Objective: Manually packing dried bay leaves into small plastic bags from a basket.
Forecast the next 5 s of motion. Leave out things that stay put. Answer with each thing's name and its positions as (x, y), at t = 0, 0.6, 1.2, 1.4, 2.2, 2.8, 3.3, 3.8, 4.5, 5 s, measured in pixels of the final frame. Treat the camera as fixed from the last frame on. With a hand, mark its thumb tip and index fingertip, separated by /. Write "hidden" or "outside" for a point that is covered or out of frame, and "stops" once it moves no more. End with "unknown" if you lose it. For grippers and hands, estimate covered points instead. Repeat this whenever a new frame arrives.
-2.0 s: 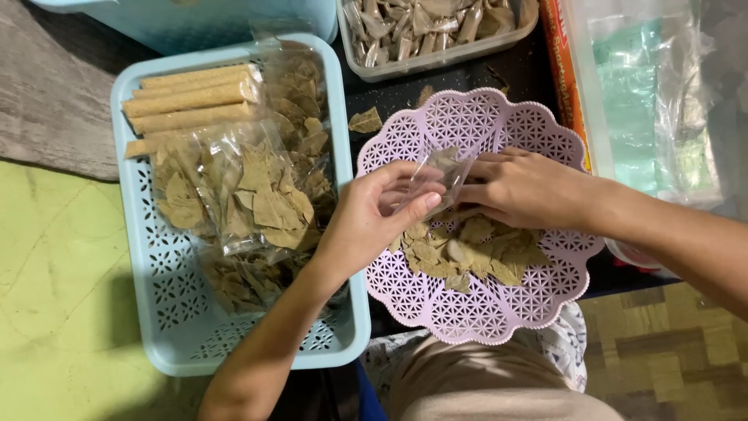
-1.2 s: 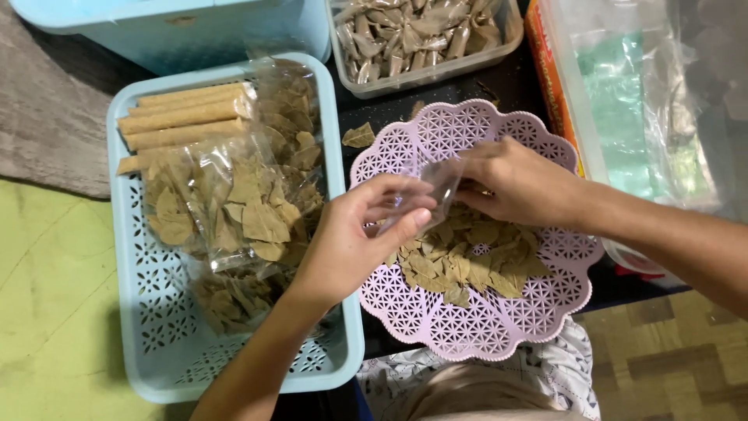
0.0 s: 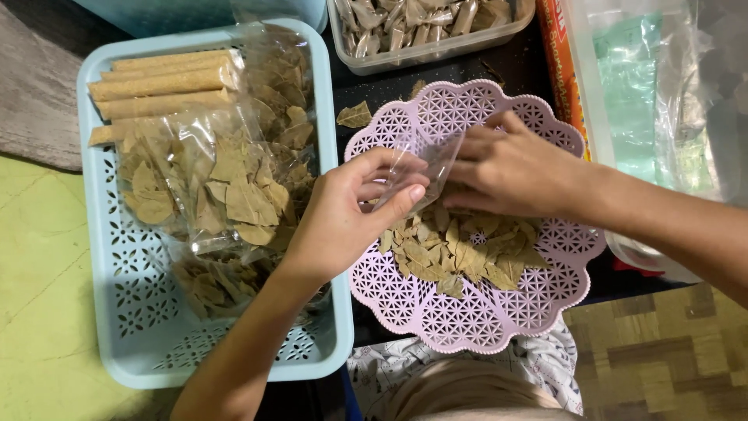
small clear plastic bag: (421, 173) (434, 184) (440, 184) (438, 181) (446, 185) (447, 194) (442, 194) stops
bunch of dried bay leaves: hidden hidden hidden hidden (473, 137) (465, 147) (453, 167) (446, 182) stops
left hand: (412, 188)/(415, 163) (429, 216)/(434, 192) (434, 211)/(438, 189) (433, 204)/(437, 186) (439, 216)/(441, 197) (439, 219)/(440, 190) (441, 220)/(441, 205) (432, 214)/(439, 197) (433, 208)/(441, 179) (435, 212)/(443, 188)
right hand: (449, 208)/(441, 178) (465, 165)/(449, 148) (475, 194)/(459, 169) (472, 178)/(455, 157) (491, 134)/(486, 115) (487, 140)/(487, 123) (470, 171)/(455, 146) (471, 199)/(445, 145) (489, 162)/(471, 142) (479, 169)/(470, 135)

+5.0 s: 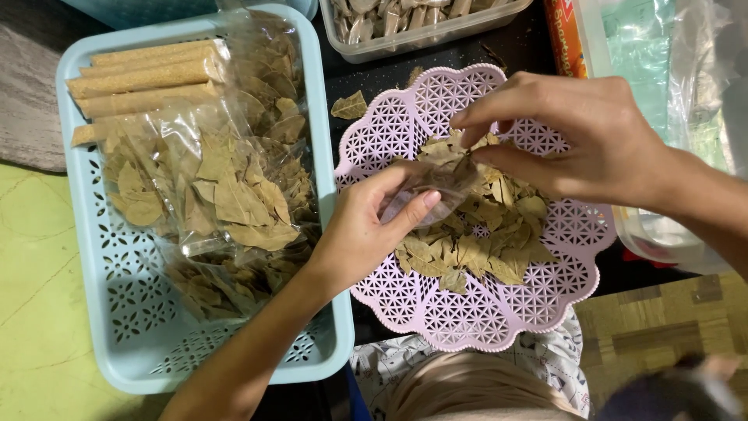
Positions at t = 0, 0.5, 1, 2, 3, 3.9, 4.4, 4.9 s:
small clear plastic bag: (437, 191) (432, 194) (435, 186) (441, 177) (435, 189) (418, 173) (419, 176) (435, 183)
bunch of dried bay leaves: (445, 175) (434, 180) (438, 178) (437, 182) (435, 187) (415, 168) (418, 169) (427, 179)
bunch of dried bay leaves: hidden hidden hidden hidden hidden hidden (472, 158) (495, 96)
left hand: (431, 205)/(439, 179) (432, 209)/(442, 189) (435, 212)/(429, 173) (431, 210)/(433, 172) (433, 214)/(432, 178) (424, 192)/(414, 150) (421, 193)/(418, 159) (432, 209)/(429, 177)
right hand: (475, 158)/(465, 121) (459, 169)/(444, 154) (479, 162)/(473, 120) (487, 130)/(483, 110) (479, 167)/(455, 145) (482, 201)/(433, 172) (481, 165)/(468, 149) (501, 102)/(497, 75)

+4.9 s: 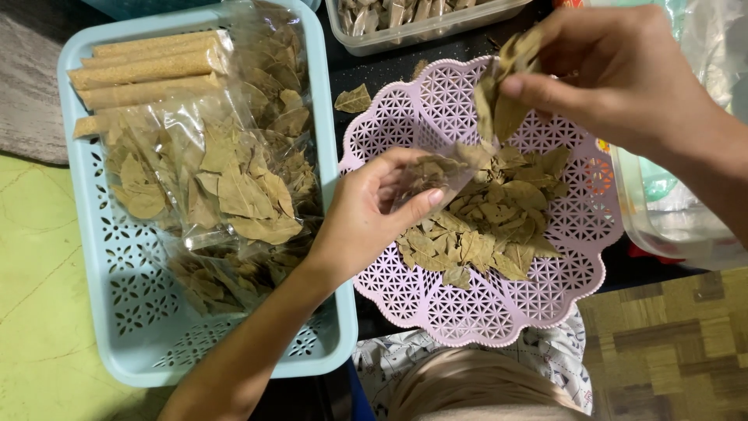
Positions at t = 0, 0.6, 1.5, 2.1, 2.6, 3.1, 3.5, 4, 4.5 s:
small clear plastic bag: (441, 178) (449, 180) (448, 179) (447, 180) (432, 169) (423, 168) stops
bunch of dried bay leaves: (503, 89) (506, 106) (499, 115) (492, 142) (450, 159) hidden hidden hidden hidden
left hand: (438, 204)/(434, 172) (443, 211)/(440, 181) (442, 210)/(440, 177) (441, 207)/(442, 179) (424, 192)/(426, 161) (421, 184)/(418, 152) stops
right hand: (509, 95)/(505, 68) (506, 101)/(515, 71) (503, 112)/(504, 89) (509, 127)/(493, 116) (495, 132)/(479, 114) (487, 211)/(465, 202) (481, 221)/(449, 199) (487, 172)/(473, 164) (481, 177)/(461, 168)

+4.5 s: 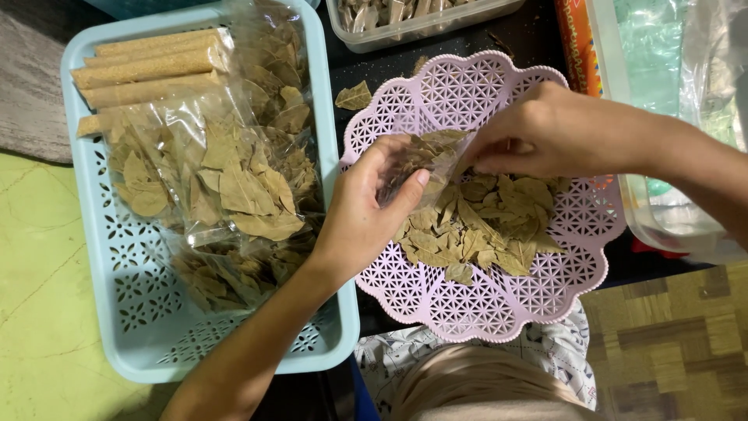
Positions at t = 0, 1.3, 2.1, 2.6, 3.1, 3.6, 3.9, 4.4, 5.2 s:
small clear plastic bag: (424, 164) (435, 169) (444, 179) (442, 180) (439, 186) (444, 182) (447, 181) (453, 179) (450, 197)
bunch of dried bay leaves: hidden (499, 78) (498, 91) (472, 137) (464, 151) (510, 74) (507, 72) (472, 119) (450, 172)
left hand: (423, 179)/(421, 150) (427, 188)/(426, 157) (437, 198)/(439, 179) (438, 200)/(442, 176) (441, 198)/(448, 162) (431, 191)/(438, 166) (445, 201)/(444, 169) (452, 206)/(449, 167) (437, 211)/(460, 171)
right hand: (481, 173)/(461, 164) (505, 100)/(497, 67) (494, 116)/(505, 83) (483, 137)/(479, 112) (482, 136)/(476, 115) (514, 83)/(480, 50) (525, 82)/(500, 33) (497, 106)/(488, 91) (467, 161)/(458, 144)

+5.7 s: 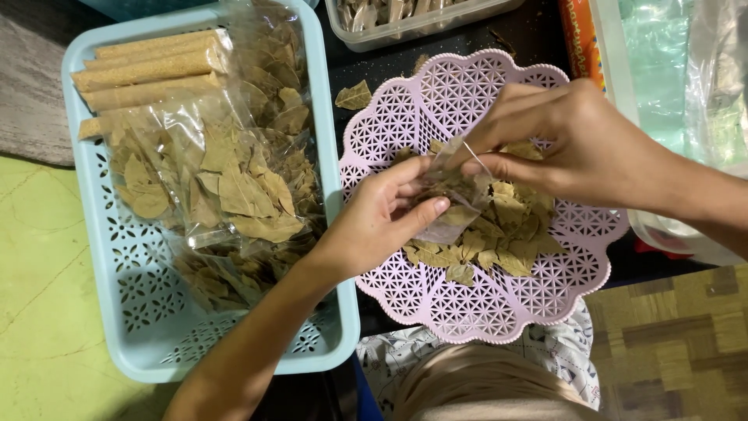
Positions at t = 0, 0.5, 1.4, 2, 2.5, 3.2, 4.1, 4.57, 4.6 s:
small clear plastic bag: (450, 195) (443, 184) (445, 170) (446, 172) (452, 175) (452, 178) (448, 185) (442, 188) (442, 187)
pinch of dried bay leaves: hidden hidden hidden (490, 96) (496, 113) (477, 125) (457, 154) hidden hidden
left hand: (444, 211)/(458, 173) (441, 194)/(445, 165) (439, 195)/(429, 165) (436, 193)/(428, 162) (441, 200)/(435, 174) (447, 208)/(449, 172) (445, 204)/(450, 175) (442, 199)/(443, 171) (440, 198)/(441, 169)
right hand: (471, 174)/(454, 157) (480, 131)/(477, 123) (510, 135)/(476, 132) (501, 110)/(484, 86) (505, 109)/(498, 96) (488, 131)/(475, 109) (483, 137)/(467, 131) (479, 155)/(456, 143) (479, 154)/(456, 142)

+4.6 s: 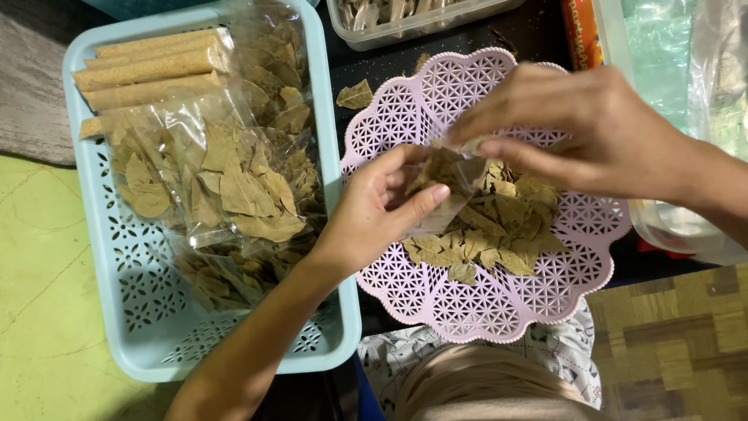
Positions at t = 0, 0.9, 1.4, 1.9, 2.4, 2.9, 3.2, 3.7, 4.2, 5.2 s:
small clear plastic bag: (444, 186) (433, 176) (450, 182) (450, 181) (437, 174) (422, 163) (424, 166) (429, 170) (446, 177) (451, 183)
pinch of dried bay leaves: hidden hidden (529, 71) (468, 146) hidden hidden hidden hidden hidden hidden
pinch of dried bay leaves: hidden hidden hidden hidden hidden hidden hidden hidden (479, 120) (478, 146)
left hand: (442, 197)/(442, 168) (432, 182)/(431, 156) (445, 198)/(444, 169) (448, 202)/(446, 173) (431, 184)/(434, 154) (414, 167)/(418, 138) (420, 170)/(422, 142) (425, 172)/(424, 141) (440, 193)/(440, 162) (448, 201)/(452, 163)
right hand: (481, 153)/(458, 141) (487, 158)/(480, 140) (514, 96)/(522, 68) (489, 129)/(480, 115) (486, 117)/(476, 99) (478, 181)/(472, 153) (490, 199)/(482, 185) (486, 163)/(478, 158) (489, 130)/(495, 96) (481, 144)/(480, 122)

